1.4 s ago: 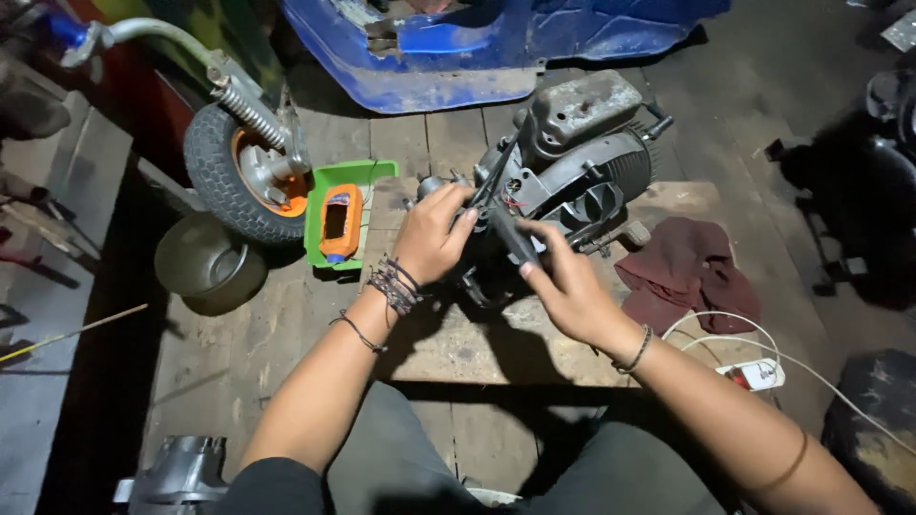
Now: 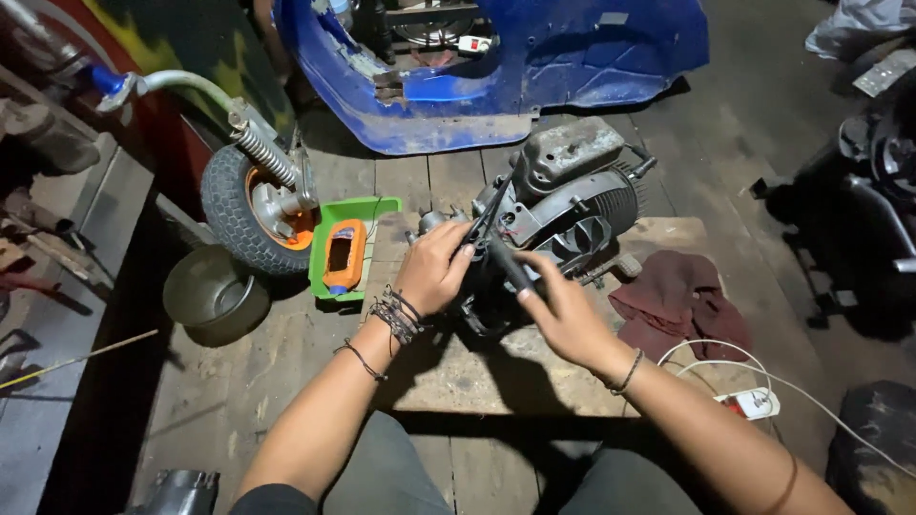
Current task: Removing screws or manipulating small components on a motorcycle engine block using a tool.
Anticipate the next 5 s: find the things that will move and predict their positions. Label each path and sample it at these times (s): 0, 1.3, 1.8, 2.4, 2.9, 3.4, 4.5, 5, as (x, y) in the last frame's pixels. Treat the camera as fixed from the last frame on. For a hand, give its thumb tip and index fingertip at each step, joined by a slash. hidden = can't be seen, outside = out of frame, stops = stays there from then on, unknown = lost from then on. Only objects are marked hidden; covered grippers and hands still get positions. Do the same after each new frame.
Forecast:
black hand brush: (511, 267) (503, 272) (500, 278) (560, 231) (572, 219) (533, 231) (561, 227) (561, 225)
left hand: (469, 245)/(477, 228) (469, 246)/(474, 228) (470, 246)/(475, 225) (469, 245)/(477, 225) (476, 251)/(475, 213) (501, 270)/(504, 219) (492, 253)/(486, 232) (492, 239)/(485, 226)
right hand: (521, 298)/(514, 253) (518, 303)/(505, 262) (517, 306)/(503, 267) (571, 258)/(562, 234) (571, 251)/(578, 229) (541, 264)/(539, 246) (563, 257)/(571, 256) (557, 259)/(574, 237)

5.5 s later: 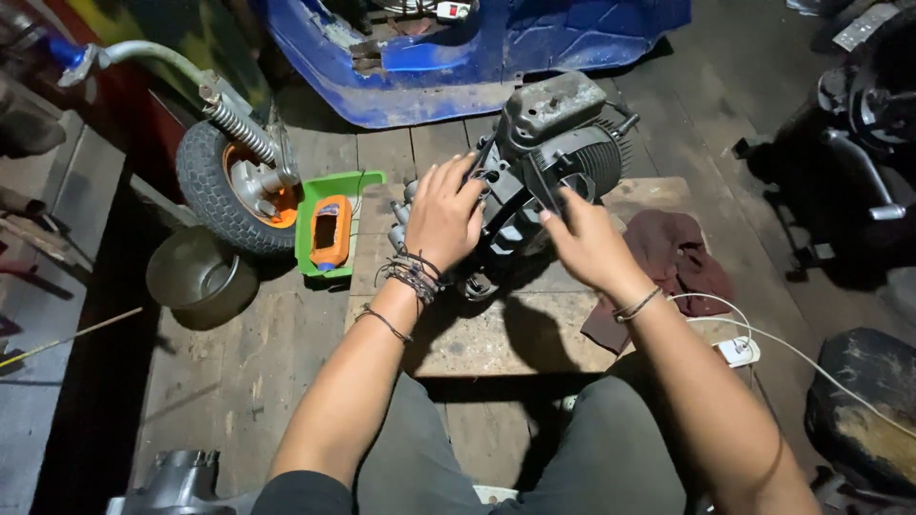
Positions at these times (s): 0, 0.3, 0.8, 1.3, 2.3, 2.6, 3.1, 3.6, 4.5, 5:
black hand brush: (544, 186) (521, 200) (557, 169) (529, 192) (511, 205) (530, 192) (548, 177) (546, 186) (508, 204) (544, 184)
right hand: (546, 219)/(548, 202) (528, 235)/(534, 213) (560, 204)/(569, 185) (533, 224)/(542, 204) (520, 244)/(526, 223) (532, 228)/(539, 210) (548, 212)/(560, 194) (545, 218)/(555, 201) (522, 244)/(526, 228) (547, 226)/(551, 213)

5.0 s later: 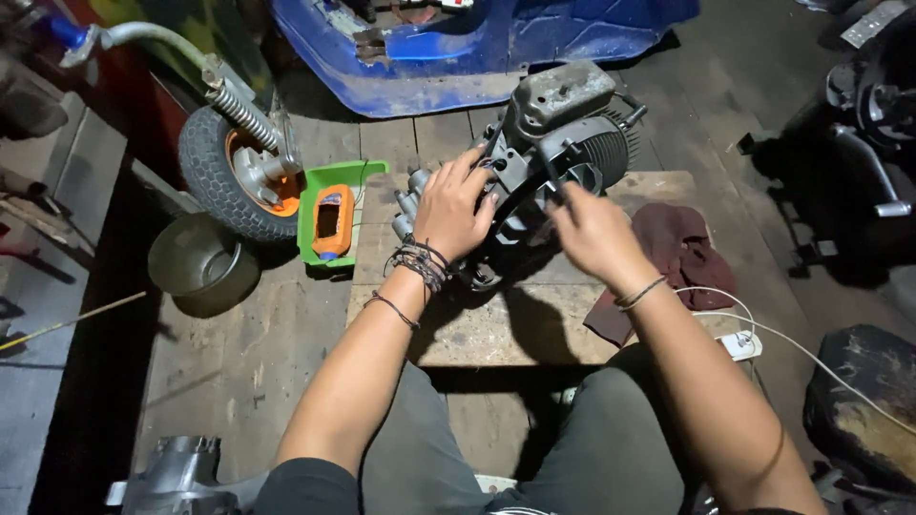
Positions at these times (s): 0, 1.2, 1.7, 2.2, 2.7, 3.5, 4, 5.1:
black hand brush: (552, 175) (518, 204) (550, 179) (508, 208) (538, 189) (537, 182) (516, 204) (556, 179)
left hand: (494, 195)/(490, 177) (492, 198)/(488, 174) (486, 190)/(479, 158) (477, 186)/(470, 160) stops
right hand: (555, 216)/(558, 204) (534, 238)/(537, 237) (553, 219)/(557, 211) (525, 249)/(526, 245) (542, 225)/(540, 215) (540, 225)/(539, 221) (524, 231)/(524, 231) (547, 204)/(553, 208)

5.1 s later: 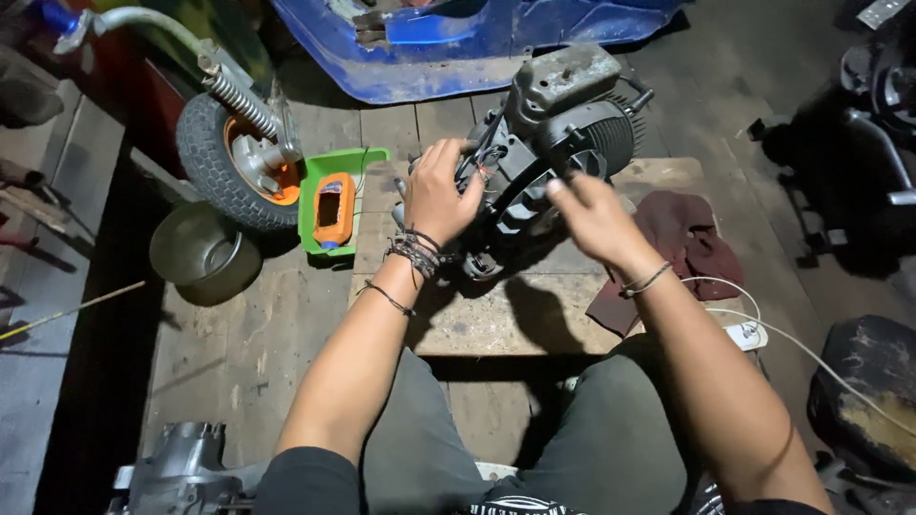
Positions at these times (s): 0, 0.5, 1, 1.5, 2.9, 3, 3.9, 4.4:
black hand brush: (560, 163) (557, 162) (539, 165) (564, 155) (539, 169) (580, 137) (544, 170) (575, 139)
left hand: (478, 174)/(474, 150) (478, 173)/(476, 139) (493, 180)/(490, 159) (499, 172)/(491, 162) (496, 168)/(489, 161) (498, 169)/(491, 161) (499, 171)/(492, 162) (499, 177)/(491, 159)
right hand: (550, 188)/(556, 193) (555, 192)/(559, 204) (546, 199)/(552, 203) (566, 184)/(578, 193) (545, 200)/(551, 206) (578, 175)/(586, 184) (544, 207)/(552, 212) (575, 173)/(584, 185)

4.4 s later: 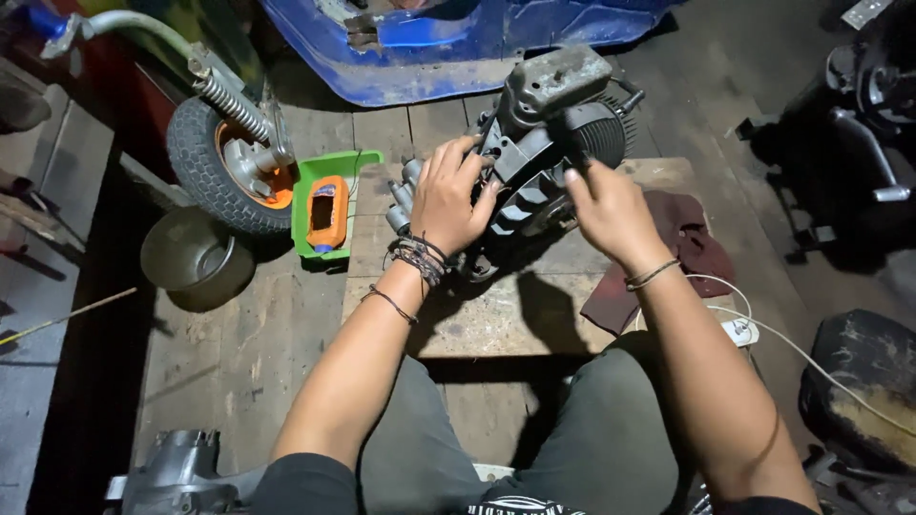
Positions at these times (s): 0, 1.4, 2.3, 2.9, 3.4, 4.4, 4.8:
black hand brush: (571, 145) (583, 197) (609, 209) (614, 207) (579, 184) (562, 213) (568, 208)
left hand: (497, 182)/(489, 164) (511, 195)/(501, 168) (505, 231)/(504, 195) (543, 289)/(565, 228) (534, 255)/(549, 238) (524, 256)/(540, 233) (523, 250)/(537, 230)
right hand: (572, 178)/(581, 190) (598, 223)/(604, 222) (634, 238)/(634, 232) (640, 235)/(644, 209) (587, 203)/(591, 183) (572, 224)/(571, 209) (586, 220)/(575, 199)

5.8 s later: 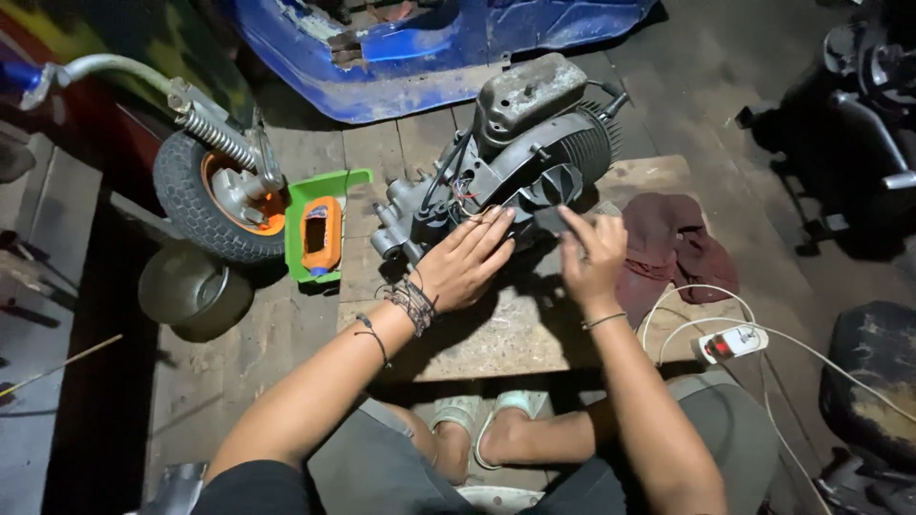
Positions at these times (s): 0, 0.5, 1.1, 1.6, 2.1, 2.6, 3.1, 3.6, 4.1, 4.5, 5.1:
black hand brush: (552, 222) (579, 222) (520, 233) (544, 221) (523, 224) (540, 223) (514, 232) (533, 225) (514, 229) stops
left hand: (496, 258)/(516, 233) (492, 256)/(509, 243) (499, 253)/(508, 244) (493, 263)/(500, 255) (491, 271)/(494, 256) (491, 271)/(495, 255) (489, 273)/(488, 254) (485, 273)/(491, 250) (484, 274)/(488, 251) stops
right hand: (564, 231)/(558, 210) (578, 234)/(583, 211) (535, 245)/(533, 225) (562, 218)/(553, 205) (528, 248)/(538, 215) (565, 231)/(552, 213) (527, 231)/(522, 225) (553, 222)/(545, 213) (534, 227)/(524, 220) (542, 220)/(532, 215) (530, 231)/(520, 220)

